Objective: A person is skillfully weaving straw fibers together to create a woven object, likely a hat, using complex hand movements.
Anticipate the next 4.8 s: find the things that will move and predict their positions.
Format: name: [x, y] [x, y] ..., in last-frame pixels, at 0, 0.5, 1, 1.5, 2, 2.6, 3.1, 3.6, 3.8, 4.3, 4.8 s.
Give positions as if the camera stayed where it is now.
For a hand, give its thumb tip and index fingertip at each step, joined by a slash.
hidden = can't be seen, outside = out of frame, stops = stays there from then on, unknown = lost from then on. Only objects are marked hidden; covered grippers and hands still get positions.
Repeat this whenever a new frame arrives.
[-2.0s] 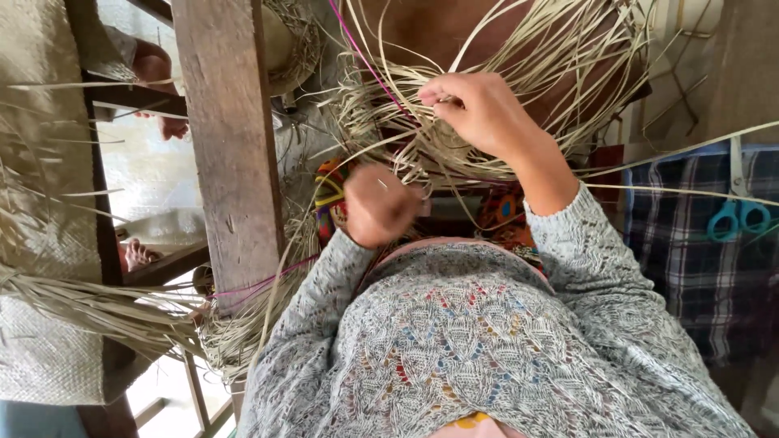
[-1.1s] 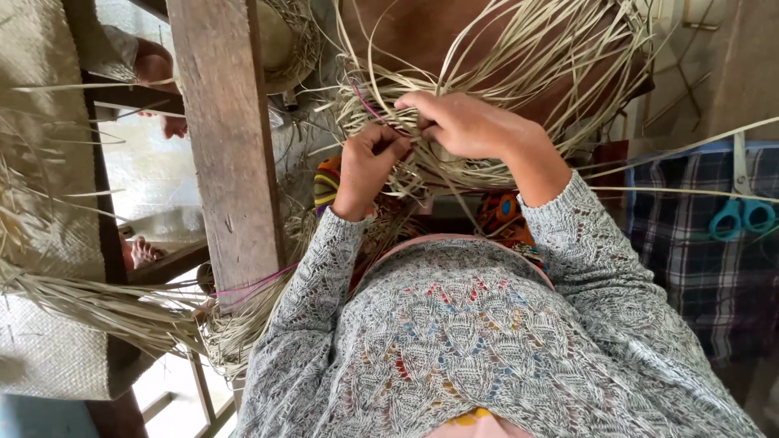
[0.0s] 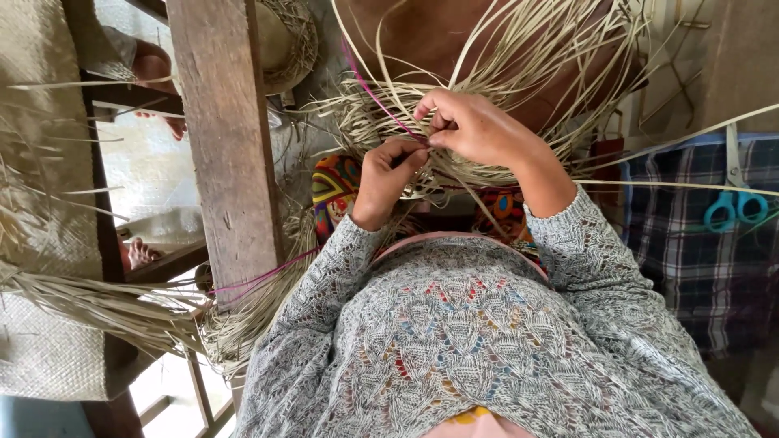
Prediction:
right hand: [434, 142]/[418, 122] [430, 146]/[416, 125] [429, 142]/[421, 124] [423, 133]/[423, 135] [436, 154]/[440, 157] [448, 159]/[452, 148] [442, 160]/[445, 155] [434, 148]/[436, 145] [438, 128]/[443, 125] [424, 136]/[430, 141] [437, 172]/[445, 168]

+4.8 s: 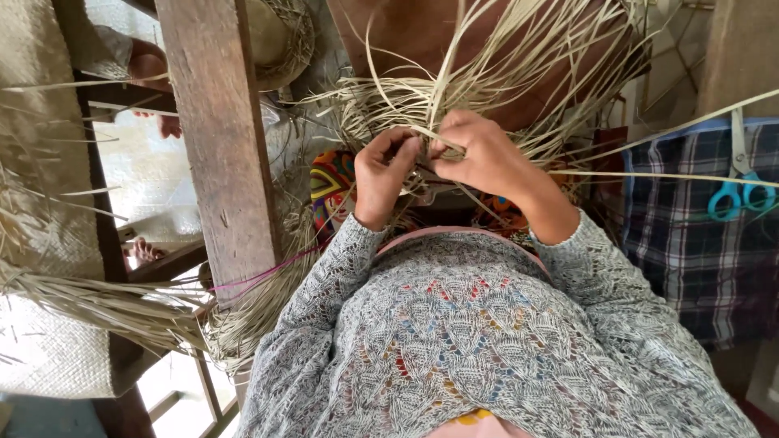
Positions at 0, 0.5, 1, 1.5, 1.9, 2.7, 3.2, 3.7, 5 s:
left hand: [413, 139]/[415, 134] [416, 136]/[413, 133] [419, 135]/[416, 133] [427, 130]/[432, 138] [429, 144]/[427, 149] [421, 135]/[420, 149] [419, 137]/[417, 139] [411, 132]/[411, 145] [422, 138]/[427, 139]
right hand: [434, 167]/[441, 163] [445, 149]/[440, 138] [429, 147]/[434, 140] [435, 145]/[435, 148] [452, 159]/[448, 157] [432, 136]/[428, 132] [424, 141]/[424, 138] [419, 133]/[420, 127] [426, 135]/[418, 137]

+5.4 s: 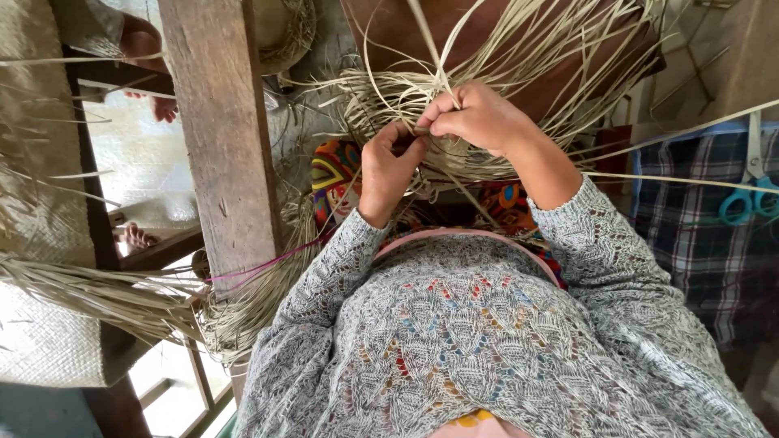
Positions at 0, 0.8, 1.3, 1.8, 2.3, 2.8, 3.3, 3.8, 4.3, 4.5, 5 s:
left hand: [425, 140]/[425, 139] [416, 137]/[408, 153] [413, 130]/[415, 133] [411, 126]/[418, 124] [418, 130]/[424, 124] [418, 131]/[420, 132] [401, 131]/[401, 136] [413, 130]/[410, 134] [336, 27]/[332, 27] [362, 87]/[366, 78] [412, 127]/[407, 123]
right hand: [432, 132]/[420, 132] [406, 121]/[408, 119] [437, 162]/[440, 158] [438, 139]/[438, 146] [434, 118]/[433, 123] [413, 114]/[411, 117] [778, 95]/[765, 104] [423, 183]/[438, 143] [430, 175]/[433, 173] [430, 181]/[430, 178] [517, 130]/[522, 137]

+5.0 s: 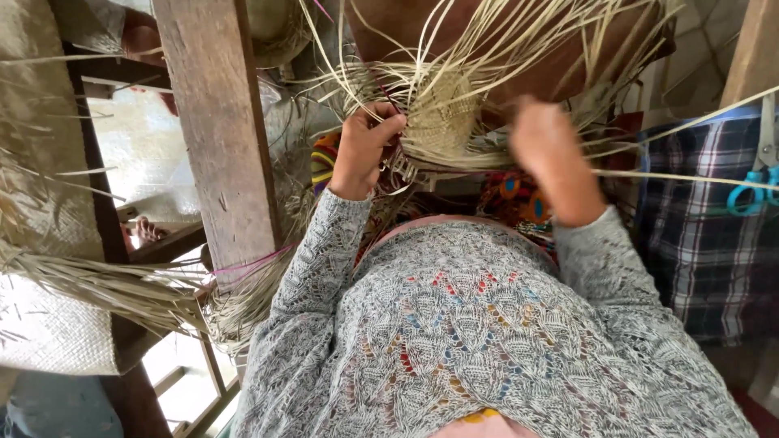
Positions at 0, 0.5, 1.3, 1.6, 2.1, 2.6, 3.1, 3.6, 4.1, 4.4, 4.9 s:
partly woven straw piece with long loose strands: [441, 114] [440, 117] [442, 115] [441, 111] [449, 113] [432, 112] [430, 117] [430, 112] [432, 108] [428, 103] [444, 98]
left hand: [406, 118]/[401, 114] [403, 117]/[407, 121] [412, 125]/[407, 114] [415, 122]/[391, 90] [418, 118]/[401, 100] [368, 131]/[358, 105] [105, 128]/[141, 162] [382, 122]/[384, 113] [236, 104]/[248, 133] [312, 108]/[304, 76] [420, 116]/[405, 115]
right hand: [516, 119]/[522, 126] [441, 163]/[451, 105] [421, 108]/[420, 103] [414, 108]/[415, 112] [322, 275]/[315, 270] [412, 116]/[409, 120] [403, 108]/[402, 109] [429, 106]/[402, 98] [416, 115]/[408, 103] [405, 106]/[402, 104] [410, 154]/[421, 142]

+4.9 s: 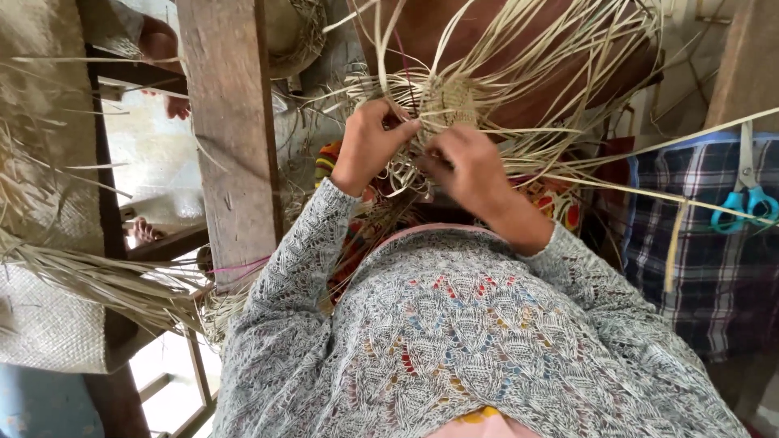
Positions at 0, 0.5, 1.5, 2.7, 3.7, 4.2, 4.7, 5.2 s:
partly woven straw piece with long loose strands: [448, 112] [459, 103] [457, 117] [455, 123] [457, 130] [463, 118] [459, 118] [456, 123]
left hand: [425, 128]/[411, 127] [431, 120]/[430, 114] [434, 139]/[432, 142] [426, 145]/[428, 147] [430, 143]/[429, 138] [429, 139]/[429, 136] [429, 144]/[432, 141] [434, 152]/[434, 151]
right hand: [414, 162]/[425, 152] [450, 154]/[459, 136] [434, 124]/[435, 129] [424, 130]/[422, 132] [445, 117]/[454, 121] [451, 146]/[446, 140] [449, 160]/[453, 162] [428, 141]/[428, 152]

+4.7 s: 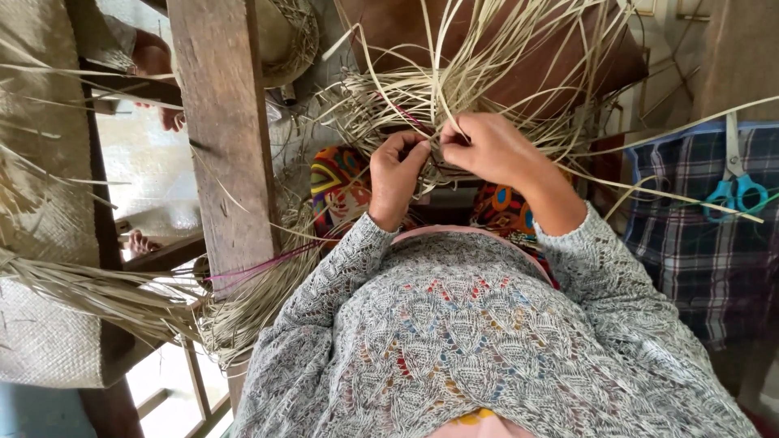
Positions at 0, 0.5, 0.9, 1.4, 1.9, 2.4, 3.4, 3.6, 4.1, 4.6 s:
partly woven straw piece with long loose strands: [453, 117] [450, 121] [450, 123] [447, 120] [445, 119] [447, 127] [440, 129] stops
left hand: [425, 143]/[427, 141] [430, 151]/[430, 150] [430, 152]/[424, 162] [419, 153]/[416, 156] [414, 140]/[418, 140] [415, 147]/[419, 141] [410, 150]/[410, 145] [413, 151]/[410, 142] [407, 150]/[382, 169] [408, 146]/[408, 141]
right hand: [444, 158]/[449, 160] [424, 140]/[424, 151] [412, 143]/[417, 141] [411, 146]/[412, 142] [434, 165]/[431, 157] [444, 158]/[447, 157] [403, 135]/[403, 133] [410, 137]/[412, 134] [413, 144]/[419, 145] [436, 159]/[444, 152]

